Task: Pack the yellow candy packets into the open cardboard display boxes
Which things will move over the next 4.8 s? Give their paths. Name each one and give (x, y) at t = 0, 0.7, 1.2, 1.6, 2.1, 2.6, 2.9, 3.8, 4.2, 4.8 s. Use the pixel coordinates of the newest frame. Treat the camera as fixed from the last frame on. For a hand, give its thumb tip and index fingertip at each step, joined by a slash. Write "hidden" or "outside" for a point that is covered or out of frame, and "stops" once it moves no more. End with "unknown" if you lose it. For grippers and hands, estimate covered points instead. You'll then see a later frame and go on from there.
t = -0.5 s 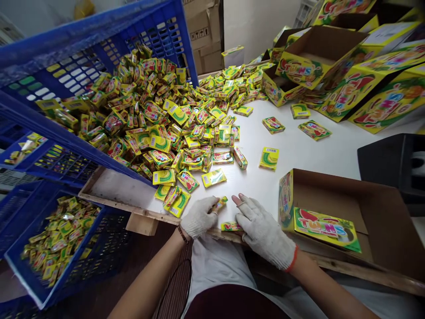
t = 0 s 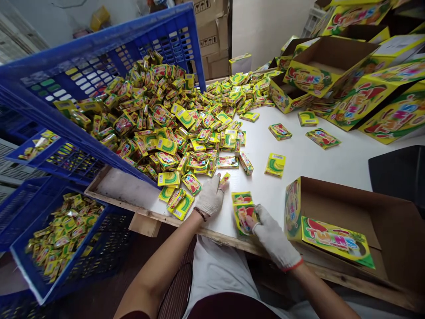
open cardboard display box: (352, 230) (352, 230) (352, 230) (352, 230) (352, 230) (352, 230) (352, 230) (324, 227) (325, 230) (332, 233)
stack of yellow candy packets: (245, 215) (238, 221) (247, 210) (240, 217) (238, 216) (240, 216) (239, 217) (296, 214) (293, 217) (296, 215)
left hand: (221, 186)/(223, 178) (198, 180)/(200, 182) (219, 181)/(220, 179) (221, 181)/(220, 180) (234, 197)/(232, 195) (227, 190)/(234, 191) (211, 181)/(226, 178) (283, 224)/(268, 193) (278, 214)/(266, 194) (231, 165)/(219, 155)
right hand: (244, 214)/(242, 212) (246, 230)/(235, 211) (241, 216)/(249, 204) (242, 227)/(238, 203) (243, 233)/(238, 203) (240, 233)/(245, 192) (240, 233)/(242, 199) (291, 213)/(293, 216) (276, 202)/(294, 215) (287, 187)/(282, 188)

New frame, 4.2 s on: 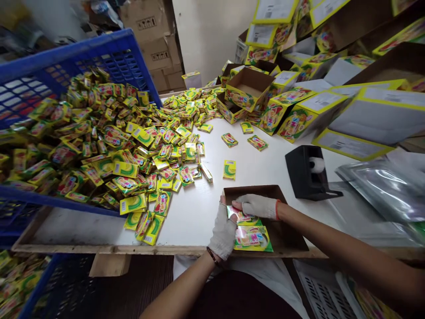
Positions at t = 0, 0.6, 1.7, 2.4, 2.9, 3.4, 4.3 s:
open cardboard display box: (262, 219) (263, 222) (259, 209) stops
stack of yellow candy packets: hidden hidden (237, 164) (237, 173) (224, 174) (223, 174) (226, 162)
left hand: (233, 214)/(224, 198) (193, 178)/(182, 170) (228, 152)/(229, 159) (219, 167)/(216, 175) (207, 172)/(205, 174) (210, 158)/(210, 158) (215, 159)/(213, 156)
right hand: (228, 206)/(243, 212) (233, 192)/(232, 192) (250, 164)/(243, 164) (246, 175)/(237, 171) (230, 177)/(221, 173) (232, 178)/(222, 172) (227, 171)/(225, 153)

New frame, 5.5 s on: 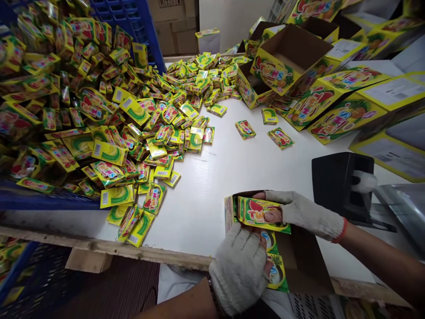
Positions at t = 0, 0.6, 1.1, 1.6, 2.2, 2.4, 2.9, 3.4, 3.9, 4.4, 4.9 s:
open cardboard display box: (276, 244) (274, 243) (268, 238) stops
stack of yellow candy packets: (262, 214) (247, 209) (247, 204) stops
small stack of yellow candy packets: hidden hidden hidden hidden (170, 254) (175, 246) (171, 241) (224, 267) (290, 254) (270, 259) (286, 263)
left hand: (272, 261)/(267, 242) (269, 264)/(268, 245) (235, 206)/(225, 187) (146, 226)/(138, 211) (146, 237)/(139, 216) (154, 232)/(152, 211) (148, 232)/(160, 213) (182, 252)/(189, 224) (241, 276)/(262, 262) (249, 289)/(271, 270) (167, 205)/(161, 193)
right hand: (260, 214)/(248, 199) (251, 208)/(249, 199) (259, 211)/(247, 200) (263, 252)/(249, 222) (175, 254)/(186, 239) (180, 244)/(188, 238) (181, 243)/(179, 226) (232, 278)/(219, 243) (303, 256)/(283, 245) (279, 263)/(262, 241) (280, 246)/(270, 238)

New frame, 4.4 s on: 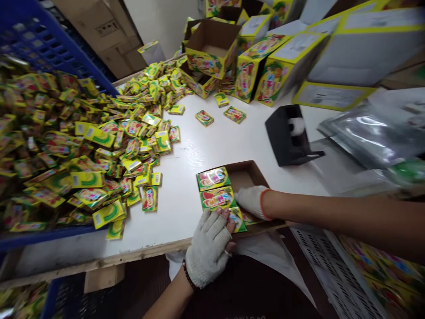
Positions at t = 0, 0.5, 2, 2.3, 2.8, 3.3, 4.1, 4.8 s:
small stack of yellow candy packets: (247, 215) (255, 212) stops
small bunch of yellow candy packets: (150, 198) (152, 198) (219, 179) (214, 162) (241, 172) (234, 175) (235, 176) (241, 175)
left hand: (226, 242)/(233, 219) (154, 206)/(146, 197) (210, 186)/(210, 179) (213, 173)/(208, 168) (235, 196)/(225, 177) (233, 197)/(220, 179) stops
right hand: (253, 215)/(240, 205) (245, 201)/(239, 199) (240, 191)/(232, 185) (240, 162)/(235, 156) (253, 168)/(240, 169) (237, 175)/(236, 172) (241, 178)/(236, 175) (243, 199)/(228, 177)

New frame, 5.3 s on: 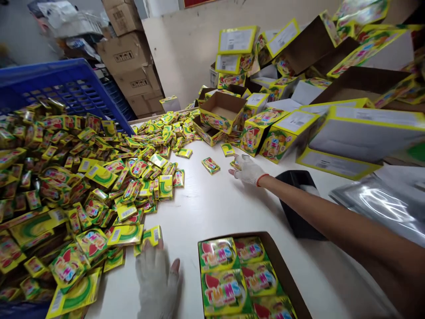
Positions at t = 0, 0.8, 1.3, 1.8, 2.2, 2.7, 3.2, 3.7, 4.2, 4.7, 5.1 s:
yellow candy packet: (237, 165) (195, 226) (180, 218) (278, 297) (261, 273) (254, 276) (265, 288) (265, 288) (265, 288) (265, 288) hidden
yellow candy packet: (211, 165) (174, 215) (170, 215) stops
yellow candy packet: (228, 150) (200, 185) (204, 186) stops
yellow candy packet: (150, 238) (155, 234) (150, 257) (213, 307) (218, 298) (225, 305) (260, 282) (255, 250) (256, 253) (249, 254) hidden
left hand: (172, 259)/(161, 238) (156, 254)/(156, 234) (152, 264)/(144, 251) (205, 315)/(216, 291) (214, 301)/(222, 282) (227, 314)/(227, 282) (267, 289)/(257, 286) (246, 292)/(228, 251) (246, 292)/(228, 253) (247, 295)/(229, 256) (175, 233)/(169, 217)
right hand: (230, 169)/(235, 156) (182, 205)/(182, 199) (182, 223)/(180, 214) (280, 276)/(278, 270) (271, 270)/(266, 257) (270, 276)/(263, 271) (272, 283)/(254, 254) (265, 243)/(257, 238) (271, 248)/(258, 240) (254, 253)/(248, 247) (254, 264)/(245, 255)

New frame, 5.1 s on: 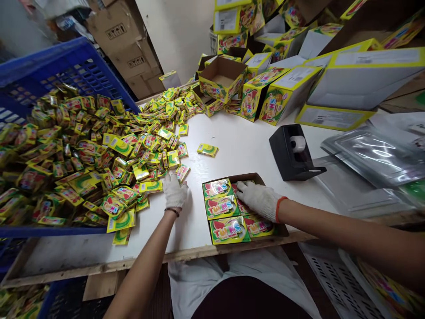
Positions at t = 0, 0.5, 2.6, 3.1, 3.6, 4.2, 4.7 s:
yellow candy packet: (181, 174) (237, 176) hidden hidden hidden hidden hidden
yellow candy packet: hidden hidden hidden (117, 197) (249, 177) (243, 188) hidden
left hand: (185, 184)/(179, 174) (224, 201)/(214, 179) (149, 199)/(145, 187) (123, 198)/(118, 190) (243, 210)/(228, 183) (239, 217)/(226, 193) (137, 246)/(141, 229)
right hand: (245, 196)/(240, 195) (231, 185)/(225, 180) (244, 196)/(236, 199) (243, 193)/(240, 194) (252, 174)/(243, 171) (244, 184)/(242, 184) (243, 188)/(239, 190)

